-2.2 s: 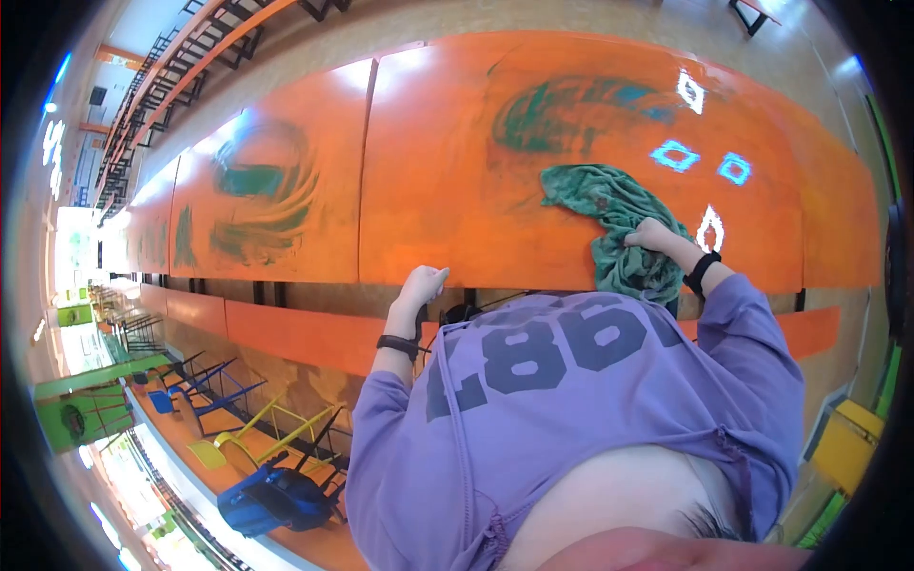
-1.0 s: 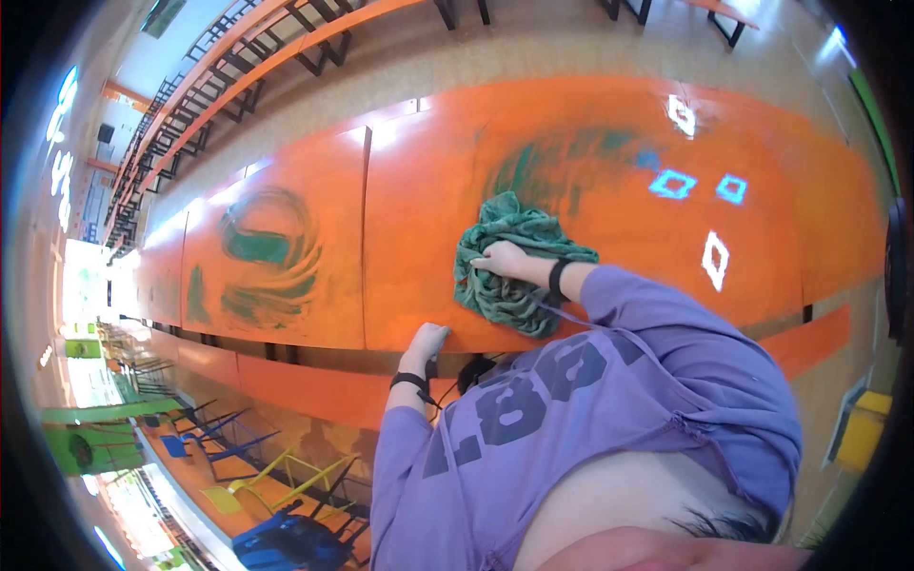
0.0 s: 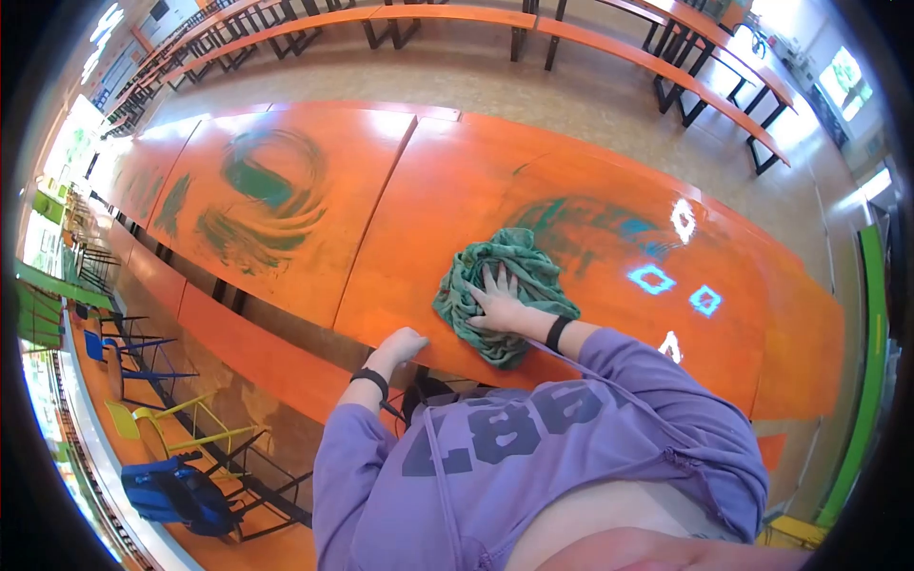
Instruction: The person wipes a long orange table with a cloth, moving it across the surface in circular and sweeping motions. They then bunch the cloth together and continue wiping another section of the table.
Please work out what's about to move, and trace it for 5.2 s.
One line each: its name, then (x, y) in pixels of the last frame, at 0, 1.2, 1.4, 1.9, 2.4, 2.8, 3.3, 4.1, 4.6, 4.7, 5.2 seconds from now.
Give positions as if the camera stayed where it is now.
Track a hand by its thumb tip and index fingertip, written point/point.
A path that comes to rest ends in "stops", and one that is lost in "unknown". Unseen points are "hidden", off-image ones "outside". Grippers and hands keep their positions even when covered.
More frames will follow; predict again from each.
green cloth: (503, 293) (631, 225) (668, 274) (672, 333) (652, 334) (660, 290) (543, 201) (653, 307) (559, 210) (533, 215) (614, 299)
right hand: (471, 325)/(467, 283) (642, 227)/(659, 213) (676, 279)/(696, 269) (660, 352)/(675, 326) (643, 356)/(654, 320) (660, 269)/(676, 243) (512, 249)/(492, 227) (682, 296)/(676, 297) (527, 217)/(521, 215) (502, 239)/(499, 242) (624, 329)/(622, 331)

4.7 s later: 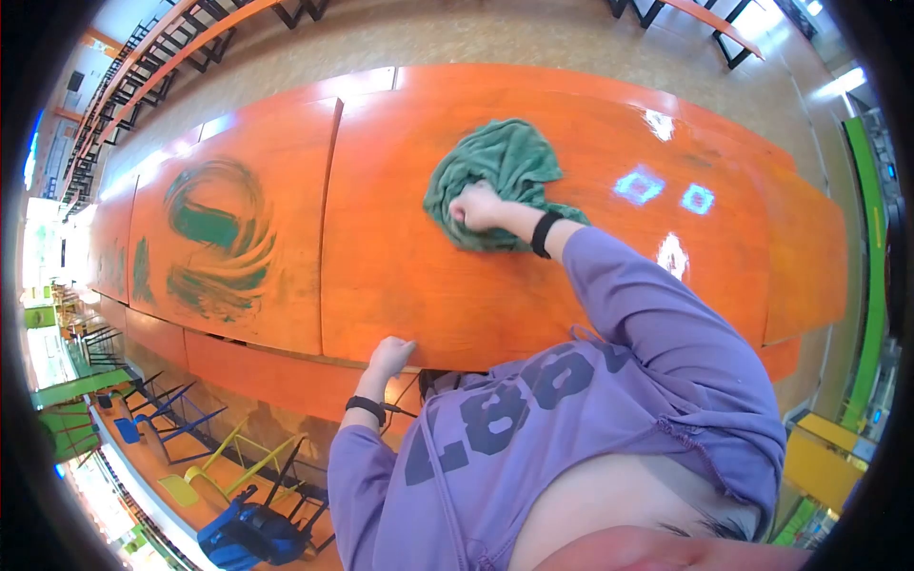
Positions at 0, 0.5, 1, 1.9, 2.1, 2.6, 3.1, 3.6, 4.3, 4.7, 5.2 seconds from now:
green cloth: (496, 183) (605, 258) (569, 154) (591, 195) (570, 172) (484, 286) (553, 200) (523, 176) (424, 252) (487, 224) (481, 178)
right hand: (467, 218)/(465, 222) (622, 290)/(620, 293) (543, 149)/(536, 148) (585, 189)/(581, 190) (554, 163)/(550, 161) (481, 342)/(469, 343) (581, 161)/(583, 140) (466, 132)/(472, 129) (396, 313)/(376, 280) (485, 251)/(484, 231) (455, 159)/(465, 152)

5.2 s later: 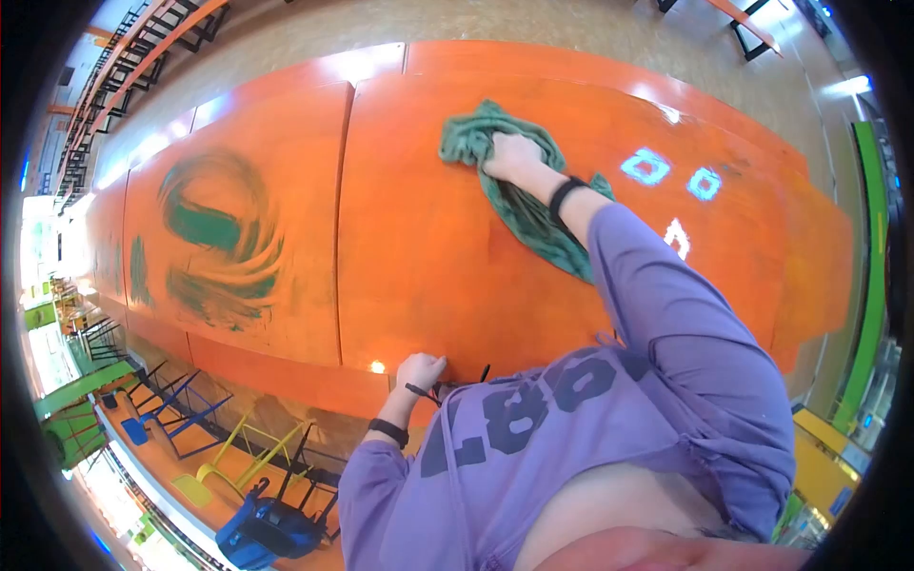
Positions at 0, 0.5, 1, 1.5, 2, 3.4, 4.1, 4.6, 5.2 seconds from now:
green cloth: (517, 183) (582, 181) (647, 244) (536, 306) (444, 247) (375, 281) (509, 309) (524, 319) (500, 303)
left hand: (445, 358)/(434, 375) (445, 358)/(437, 380) (442, 357)/(434, 373) (442, 356)/(433, 375) (440, 356)/(430, 373) (445, 362)/(436, 377) (418, 374)/(417, 378) (462, 354)/(473, 330) (448, 339)/(453, 314)
right hand: (489, 161)/(499, 152) (584, 132)/(591, 128) (673, 272)/(684, 280) (500, 332)/(526, 346) (422, 190)/(389, 216) (386, 353)/(404, 328) (589, 349)/(612, 338) (542, 362)/(553, 342) (506, 366)/(518, 344)

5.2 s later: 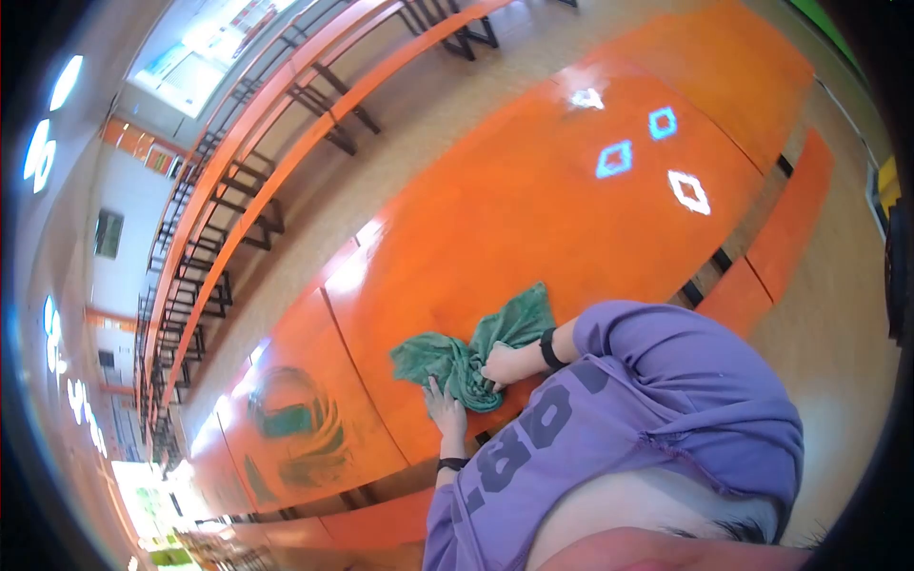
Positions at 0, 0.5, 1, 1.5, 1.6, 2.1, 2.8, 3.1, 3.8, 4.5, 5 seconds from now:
green cloth: (468, 354) (459, 359) (458, 365) (460, 364) (461, 366) (460, 363) (510, 346) (558, 319) (556, 315) (557, 313) (566, 313)
left hand: (455, 401)/(447, 382) (458, 401)/(447, 384) (456, 404)/(446, 386) (457, 402)/(446, 385) (457, 402)/(446, 385) (456, 401)/(446, 383) (512, 386)/(509, 373) (514, 378)/(516, 364) (522, 372)/(522, 362) stops
right hand: (498, 393)/(500, 373) (497, 393)/(497, 370) (494, 393)/(492, 367) (495, 392)/(492, 366) (494, 394)/(492, 367) (495, 392)/(493, 367) (559, 346)/(560, 327) (633, 275)/(646, 267) (642, 265)/(655, 264) (644, 265)/(665, 261) (639, 270)/(659, 267)

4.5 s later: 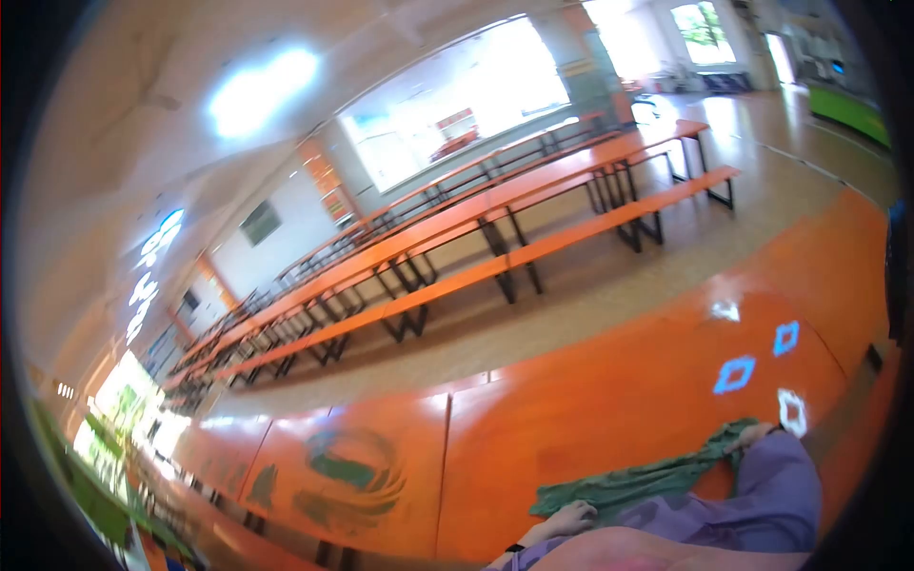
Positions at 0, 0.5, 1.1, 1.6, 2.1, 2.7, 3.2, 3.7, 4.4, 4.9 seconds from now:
green cloth: (643, 481) (649, 484) (627, 487) (623, 486) (623, 490) (560, 517) (467, 521) (466, 518) stops
left hand: (591, 522)/(594, 513) (590, 521)/(594, 515) (590, 520)/(592, 515) (593, 527)/(592, 519) (588, 533)/(589, 520) (516, 544)/(512, 536) (441, 542)/(434, 538) stops
right hand: (727, 454)/(745, 452) (722, 457)/(738, 458) (712, 460)/(725, 458) (711, 464)/(725, 459) (713, 464)/(721, 464) (623, 514)/(636, 507) (480, 517)/(486, 507) (491, 519)/(482, 506) (483, 525)/(478, 509) (468, 535)/(462, 521)

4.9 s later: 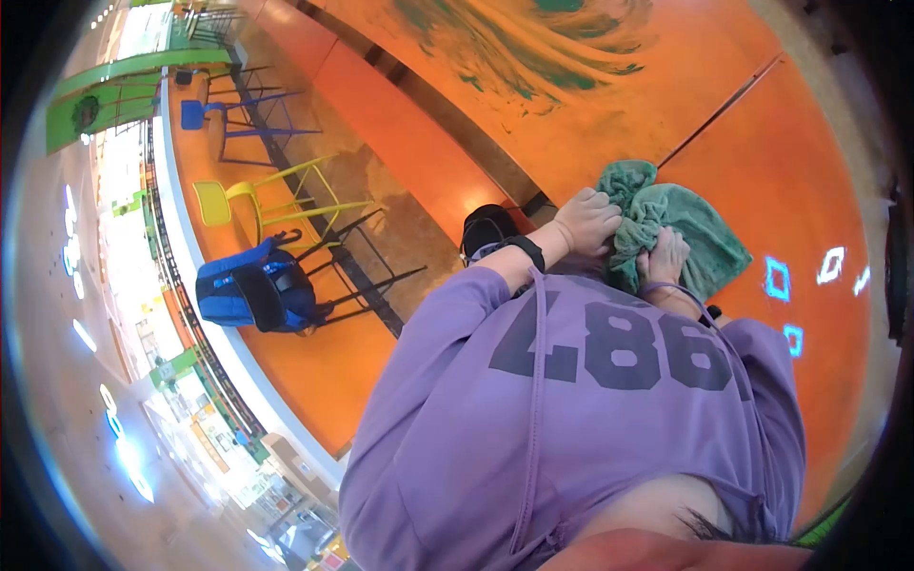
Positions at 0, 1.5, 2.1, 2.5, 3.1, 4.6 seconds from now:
green cloth: (663, 228) (540, 123) (552, 123) (554, 122) (556, 117) (403, 12)
left hand: (608, 243)/(610, 227) (494, 146)/(496, 130) (495, 143)/(498, 131) (494, 146)/(501, 129) (493, 131)/(493, 128) (361, 21)/(364, 19)
right hand: (642, 250)/(656, 227) (534, 147)/(540, 124) (535, 147)/(546, 126) (539, 152)/(548, 126) (538, 151)/(545, 123) (377, 19)/(401, 9)

